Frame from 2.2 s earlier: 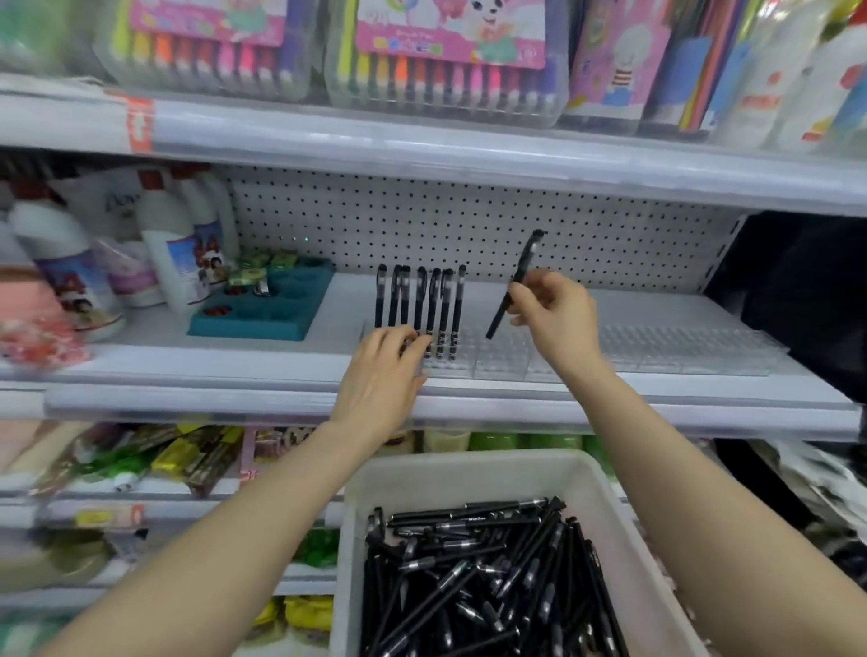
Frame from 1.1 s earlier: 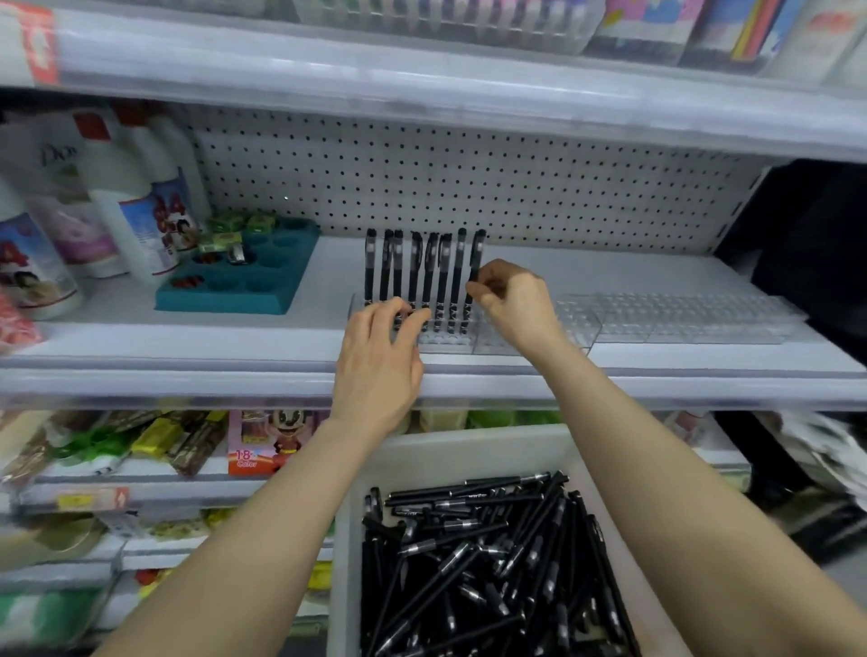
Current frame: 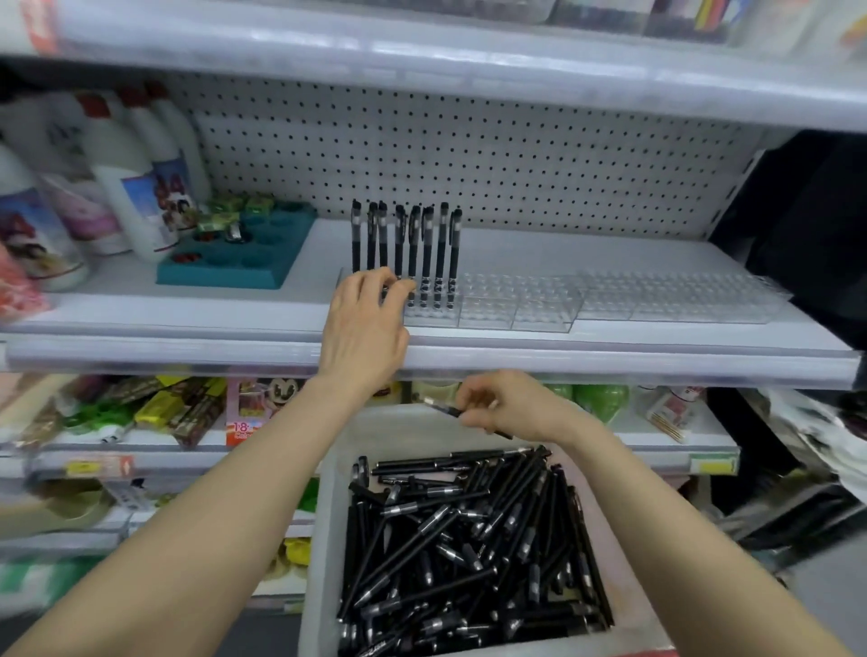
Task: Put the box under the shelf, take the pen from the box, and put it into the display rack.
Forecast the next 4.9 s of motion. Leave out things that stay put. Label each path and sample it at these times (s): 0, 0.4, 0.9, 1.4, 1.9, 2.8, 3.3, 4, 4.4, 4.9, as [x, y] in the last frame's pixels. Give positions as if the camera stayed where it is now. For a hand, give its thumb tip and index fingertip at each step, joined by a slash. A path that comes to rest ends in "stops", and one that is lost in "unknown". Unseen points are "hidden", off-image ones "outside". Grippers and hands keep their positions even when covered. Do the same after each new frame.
black capped pen: [465, 416] [524, 225] [475, 243] [474, 251] stops
black capped pen: hidden hidden hidden hidden hidden [490, 341] [485, 321] [519, 218] [485, 256] [488, 255]
left hand: [392, 322]/[400, 282] [424, 310]/[423, 285] [421, 312]/[421, 285] [420, 310]/[422, 285] [420, 308]/[420, 284] [453, 313]/[458, 292] [473, 325]/[478, 311] [429, 308]/[431, 282] stops
right hand: [463, 420]/[461, 414] [525, 229]/[526, 227] [475, 248]/[477, 247] [477, 263]/[477, 257] [463, 440]/[455, 434] [503, 322]/[503, 329] [504, 321]/[499, 304] [522, 218]/[520, 219] [487, 256]/[486, 258] [496, 275]/[499, 259]

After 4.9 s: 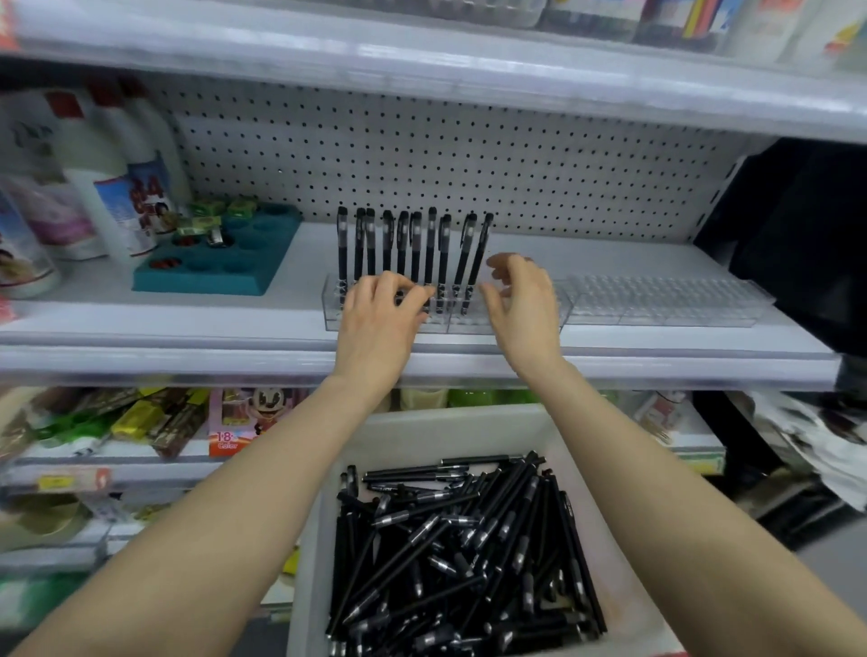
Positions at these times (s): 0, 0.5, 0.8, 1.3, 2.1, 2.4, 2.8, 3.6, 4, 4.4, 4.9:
black capped pen: hidden hidden hidden [471, 381] [482, 322] [541, 263] [506, 225] [488, 261] stops
black capped pen: hidden hidden hidden hidden hidden hidden hidden hidden hidden [439, 496] [478, 368]
left hand: [419, 318]/[419, 284] [418, 317]/[419, 286] [417, 318]/[418, 285] [428, 306]/[433, 278] [469, 333]/[471, 305] [438, 315]/[434, 284] [429, 315]/[433, 286] stops
right hand: [486, 281]/[489, 265] [490, 466]/[471, 462] [493, 467]/[477, 461] [474, 360]/[479, 358] [494, 323]/[496, 318] [541, 263]/[539, 263] [509, 227]/[504, 228] [489, 271]/[489, 275] [465, 378]/[460, 374] [431, 495]/[438, 491] [503, 344]/[498, 340]

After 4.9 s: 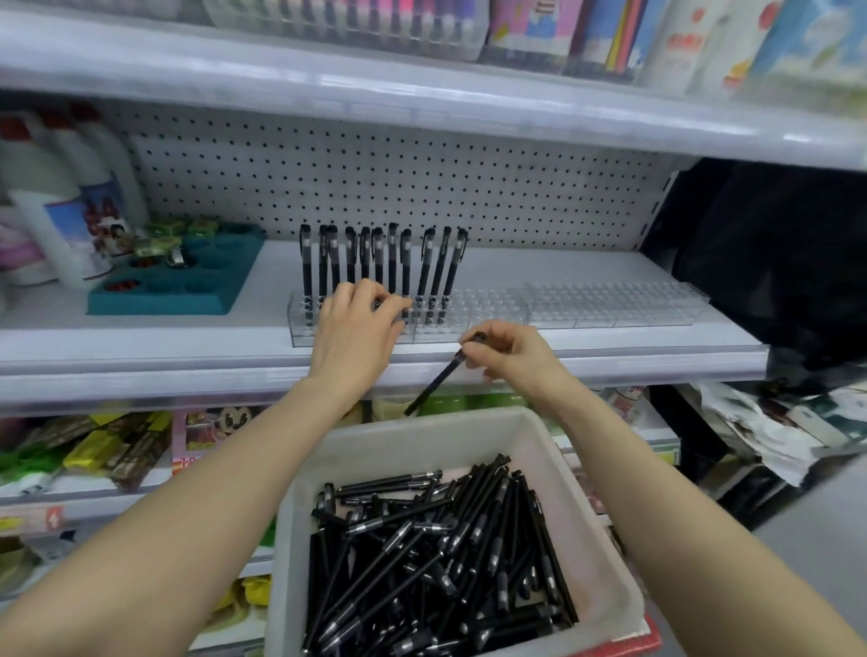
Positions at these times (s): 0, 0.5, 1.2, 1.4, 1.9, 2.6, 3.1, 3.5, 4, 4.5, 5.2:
black capped pen: [444, 374] [508, 251] [468, 268] [461, 272] stops
black capped pen: hidden hidden hidden hidden hidden [412, 510] [492, 300] [508, 232] [476, 273] stops
left hand: [395, 321]/[398, 298] [408, 326]/[407, 296] [408, 329]/[408, 297] [408, 330]/[407, 296] [408, 328]/[407, 296] [404, 327]/[406, 295] [419, 322]/[421, 294] stops
right hand: [467, 350]/[462, 346] [519, 244]/[528, 229] [473, 252]/[472, 250] [460, 261]/[459, 262] [463, 310]/[460, 304] [412, 513]/[405, 503] [492, 320]/[490, 314] [507, 238]/[508, 242] [472, 282]/[477, 285] [480, 298]/[487, 279] [444, 490]/[430, 477]

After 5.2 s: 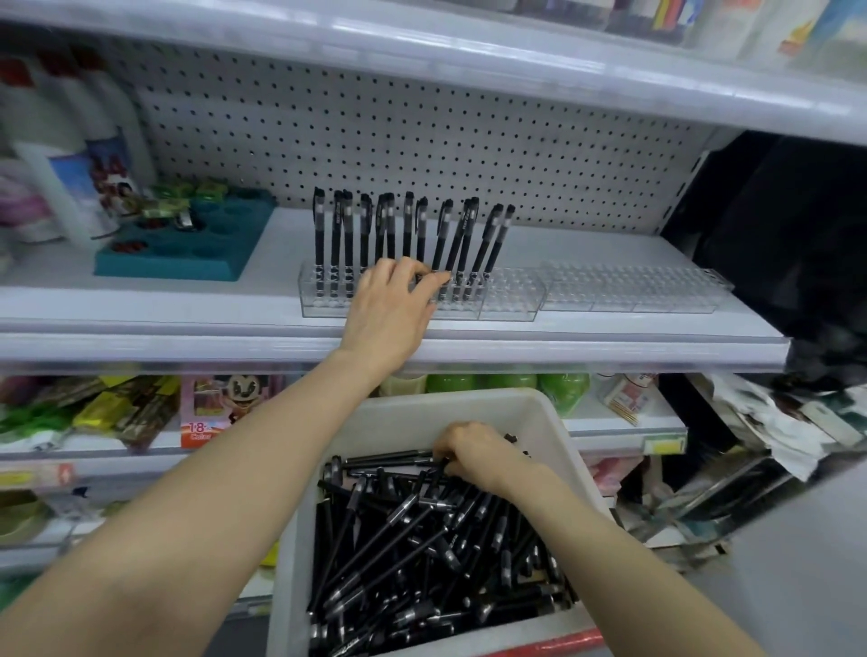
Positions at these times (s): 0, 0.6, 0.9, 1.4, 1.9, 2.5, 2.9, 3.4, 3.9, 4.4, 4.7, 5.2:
black capped pen: hidden [482, 357] [489, 317] [565, 249] [510, 251] stops
black capped pen: hidden hidden hidden hidden hidden hidden hidden [414, 431] [556, 262] [533, 240] [520, 253] [520, 254]
left hand: [429, 302]/[435, 267] [465, 326]/[471, 306] [465, 323]/[459, 326] [452, 305]/[447, 273] [440, 312]/[443, 279] [437, 308]/[444, 276] [435, 308]/[442, 276] [437, 309]/[443, 275] [441, 304]/[454, 272] stops
right hand: [449, 467]/[436, 454] [512, 308]/[511, 313] [522, 306]/[511, 296] [561, 254]/[555, 253] [509, 251]/[508, 258] [522, 271]/[526, 263] [440, 443]/[440, 434] [444, 416]/[444, 415] [585, 232]/[582, 235] [550, 212]/[545, 207] [529, 224]/[526, 227] [528, 283]/[527, 281]

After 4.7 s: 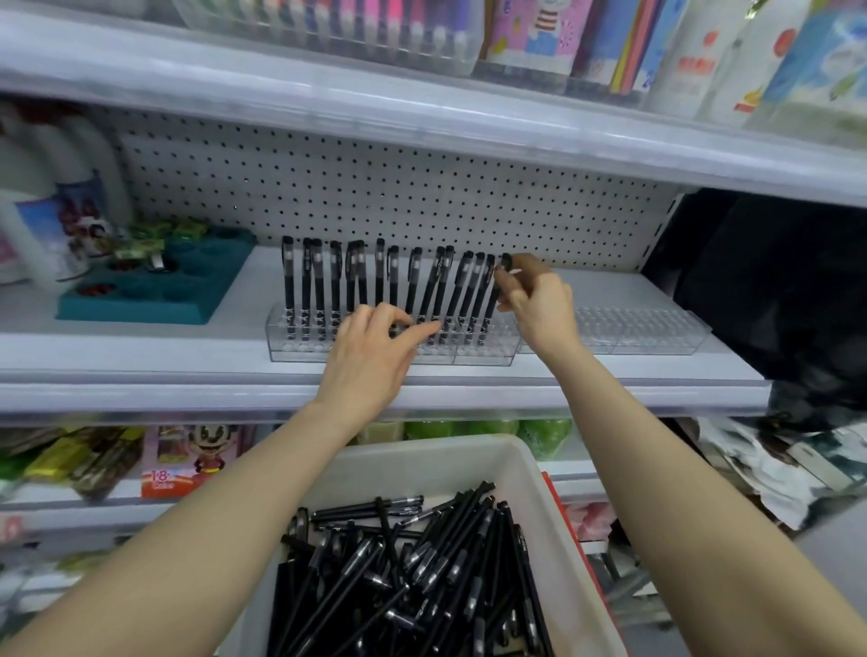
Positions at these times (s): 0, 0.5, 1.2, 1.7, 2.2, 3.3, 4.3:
black capped pen: hidden hidden hidden [476, 406] [542, 271] [509, 297] [509, 297]
left hand: [408, 352]/[429, 315] [409, 349]/[427, 315] [406, 351]/[430, 312] [413, 347]/[425, 317] [412, 349]/[423, 317] [397, 355]/[410, 316] [358, 413]/[381, 378]
right hand: [503, 270]/[500, 272] [502, 329]/[500, 327] [428, 517]/[431, 509] [474, 386]/[469, 377] [557, 255]/[559, 252] [481, 345]/[480, 339] [379, 462]/[381, 475]

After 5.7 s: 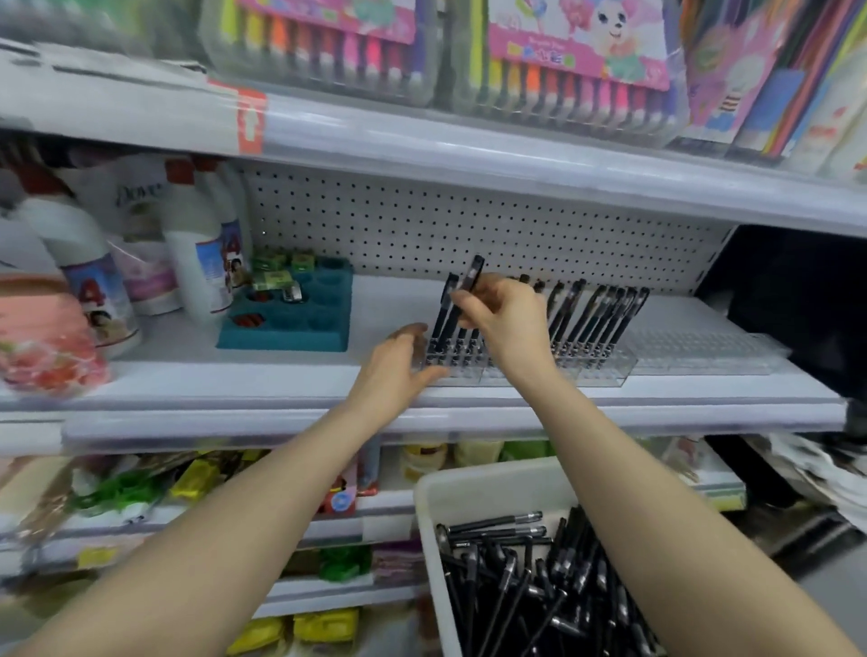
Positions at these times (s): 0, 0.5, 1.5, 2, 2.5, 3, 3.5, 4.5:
black capped pen: hidden hidden hidden [498, 429] [478, 301] [460, 314] stops
left hand: [450, 365]/[425, 322] [448, 366]/[427, 324] [446, 367]/[425, 328] [446, 369]/[426, 328] [448, 371]/[432, 328] [445, 369]/[428, 326] [444, 370]/[427, 328] [447, 371]/[451, 340]
right hand: [456, 290]/[464, 308] [437, 300]/[448, 316] [459, 552]/[493, 558] [496, 376]/[504, 377] [489, 276]/[500, 271] [461, 301]/[469, 302] [516, 373]/[511, 397] [540, 421]/[542, 425]

